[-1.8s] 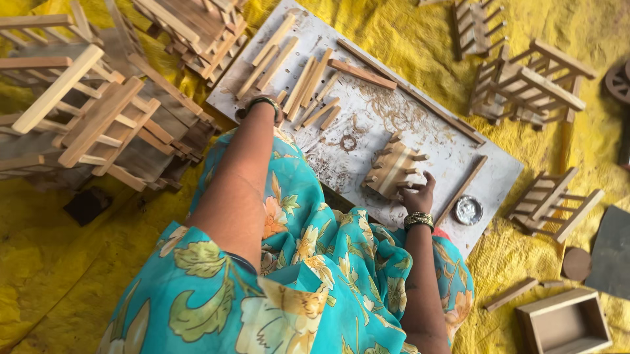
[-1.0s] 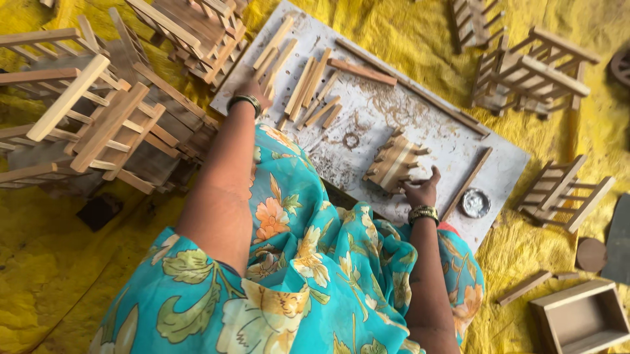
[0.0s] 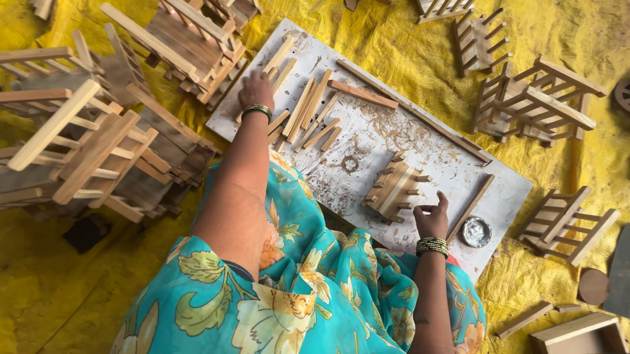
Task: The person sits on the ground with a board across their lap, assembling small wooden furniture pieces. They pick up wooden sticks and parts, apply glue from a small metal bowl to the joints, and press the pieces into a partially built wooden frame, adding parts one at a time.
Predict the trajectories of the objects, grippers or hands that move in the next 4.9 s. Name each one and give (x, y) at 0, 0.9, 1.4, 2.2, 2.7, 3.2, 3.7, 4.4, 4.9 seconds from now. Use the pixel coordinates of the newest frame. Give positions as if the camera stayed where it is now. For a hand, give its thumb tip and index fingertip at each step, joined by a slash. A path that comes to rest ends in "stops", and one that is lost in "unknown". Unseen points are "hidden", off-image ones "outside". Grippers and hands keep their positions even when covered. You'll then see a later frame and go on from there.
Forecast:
pale wooden stick: (281, 79) (363, 155) (371, 153) (366, 160) stops
pale wooden stick: (298, 106) (298, 106) (298, 106) (298, 106) (298, 106) (298, 106) (298, 106) (302, 100) (290, 79)
left hand: (264, 84)/(263, 76) (349, 175)/(347, 162) (376, 151)/(373, 145) outside (281, 30)/(280, 34) (272, 74)/(260, 66) (265, 83)/(253, 73) (296, 103)/(290, 95) (302, 116)/(294, 105)
right hand: (417, 210)/(442, 193) (417, 203)/(438, 190) (427, 204)/(449, 191) (438, 196)/(467, 185) (437, 199)/(461, 188) (429, 212)/(445, 199) (428, 213)/(443, 201) (424, 207)/(434, 194) (423, 209)/(430, 196)

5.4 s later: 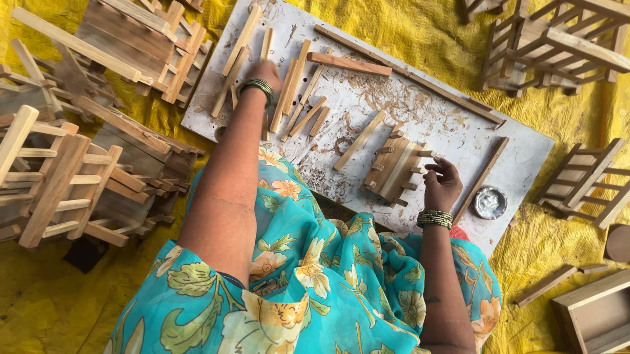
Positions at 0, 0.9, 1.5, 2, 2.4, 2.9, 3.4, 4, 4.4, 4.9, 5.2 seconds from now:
pale wooden stick: (265, 57) (344, 124) (354, 131) (356, 134) (357, 135) (361, 132) (358, 122) (353, 132) stops
pale wooden stick: (283, 95) (283, 95) (283, 95) (283, 95) (283, 95) (283, 95) (283, 95) (283, 88) (279, 57) (331, 83) (348, 124)
left hand: (283, 83)/(279, 78) (339, 131)/(332, 118) (344, 147)/(344, 128) (346, 148)/(348, 127) (347, 148)/(351, 125) (357, 157)/(357, 122) (362, 151)/(357, 116) (280, 102)/(273, 96) (268, 78)/(260, 66) (311, 104)/(311, 100) (331, 137)/(332, 128)

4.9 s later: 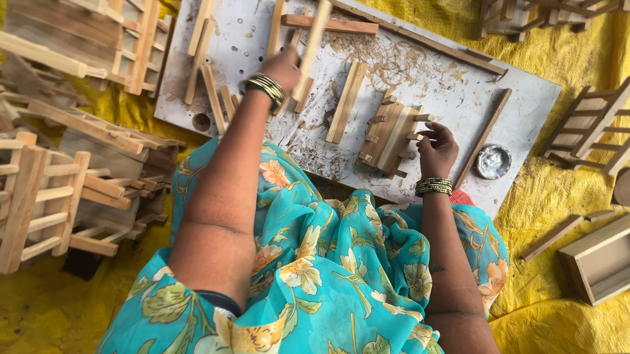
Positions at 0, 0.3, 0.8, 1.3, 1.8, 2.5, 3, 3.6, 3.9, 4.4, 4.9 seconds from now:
pale wooden stick: (312, 49) (337, 94) (333, 97) (336, 97) (335, 99) (335, 96) (333, 95) (327, 92) (325, 95) (283, 64) (278, 64)
left hand: (295, 75)/(295, 69) (322, 107)/(322, 98) (323, 115)/(319, 100) (331, 117)/(324, 110) (332, 114)/(324, 105) (331, 109)/(329, 90) (331, 108)/(326, 89) (329, 99)/(318, 79) (327, 101)/(316, 79) (285, 78)/(268, 51) (344, 104)/(336, 80)

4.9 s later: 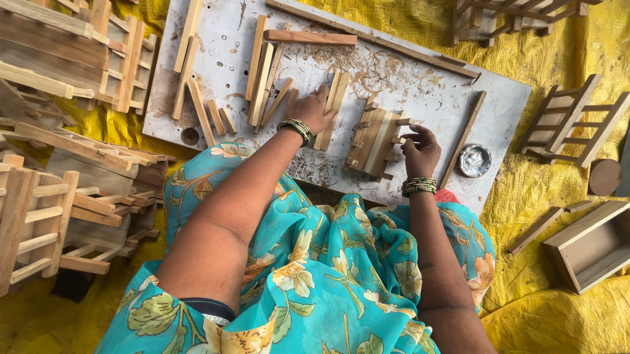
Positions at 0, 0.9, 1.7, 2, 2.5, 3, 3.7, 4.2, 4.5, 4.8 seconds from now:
pale wooden stick: (328, 108) (279, 112) (277, 112) (278, 90) (283, 79) (329, 82) (334, 96) (333, 96) stops
left hand: (330, 112)/(321, 89) (276, 48)/(283, 36) (279, 118)/(261, 98) (273, 110)/(269, 96) (295, 81)/(283, 69) (329, 104)/(324, 81) (337, 107)/(333, 85) (333, 110)/(331, 89) (328, 106)/(326, 82) (327, 116)/(325, 88)
right hand: (408, 140)/(412, 128) (403, 143)/(407, 129) (404, 136)/(406, 124) (408, 127)/(411, 113) (416, 128)/(422, 112) (422, 139)/(428, 123) (416, 153)/(419, 140) (414, 155)/(418, 142) stops

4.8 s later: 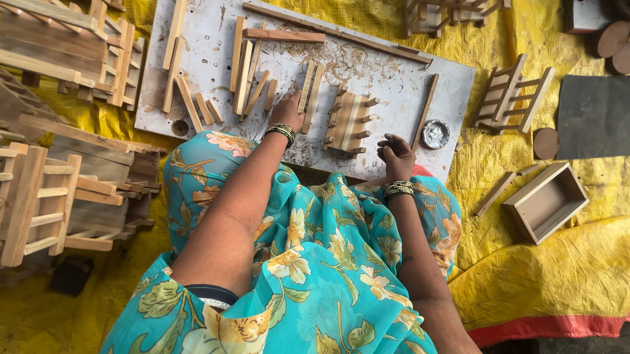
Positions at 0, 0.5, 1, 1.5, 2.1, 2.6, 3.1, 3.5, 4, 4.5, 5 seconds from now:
small metal glue bowl: (435, 134) (435, 134) (435, 134) (435, 134) (435, 134) (435, 134) (436, 134) (377, 102) (331, 101) (317, 92) (319, 88)
left hand: (305, 114)/(301, 88) (306, 117)/(302, 90) (307, 117)/(304, 90) (307, 116)/(299, 89) (298, 111)/(283, 90) (298, 111)/(284, 92) (299, 104)/(288, 86) (328, 98)/(341, 92) (312, 94)/(340, 95) (298, 82)/(329, 86) (301, 84)/(328, 92)
right hand: (385, 145)/(387, 135) (383, 146)/(385, 134) (383, 146)/(385, 134) (382, 144)/(383, 133) (453, 139)/(460, 124) (420, 151)/(459, 122) (419, 151)/(455, 122) (370, 126)/(406, 93) (325, 141)/(346, 95) (353, 127)/(349, 101) (351, 131)/(333, 111)

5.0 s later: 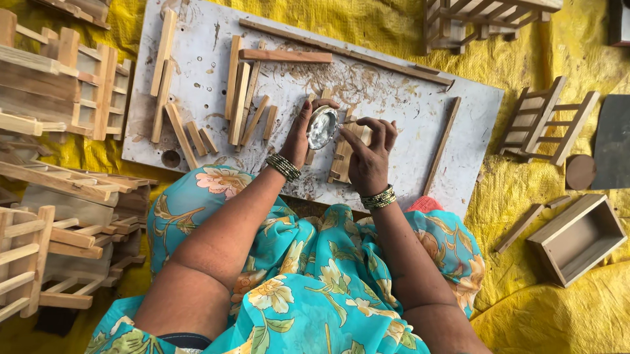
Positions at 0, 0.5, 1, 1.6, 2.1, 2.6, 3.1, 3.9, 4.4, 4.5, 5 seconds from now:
left hand: (305, 101)/(335, 108) (322, 117)/(341, 115) (319, 116)/(335, 114) (295, 94)/(323, 100) (312, 95)/(339, 103) (312, 96)/(338, 103) (311, 98)/(336, 106) (308, 95)/(334, 104) stops
right hand: (360, 151)/(340, 130) (345, 156)/(330, 131) (341, 159)/(324, 147) (383, 149)/(362, 130) (391, 144)/(364, 114) (394, 140)/(372, 119) (387, 142)/(361, 119) (390, 137)/(367, 123) (383, 145)/(357, 136) (384, 146)/(357, 135) (383, 153)/(362, 127)

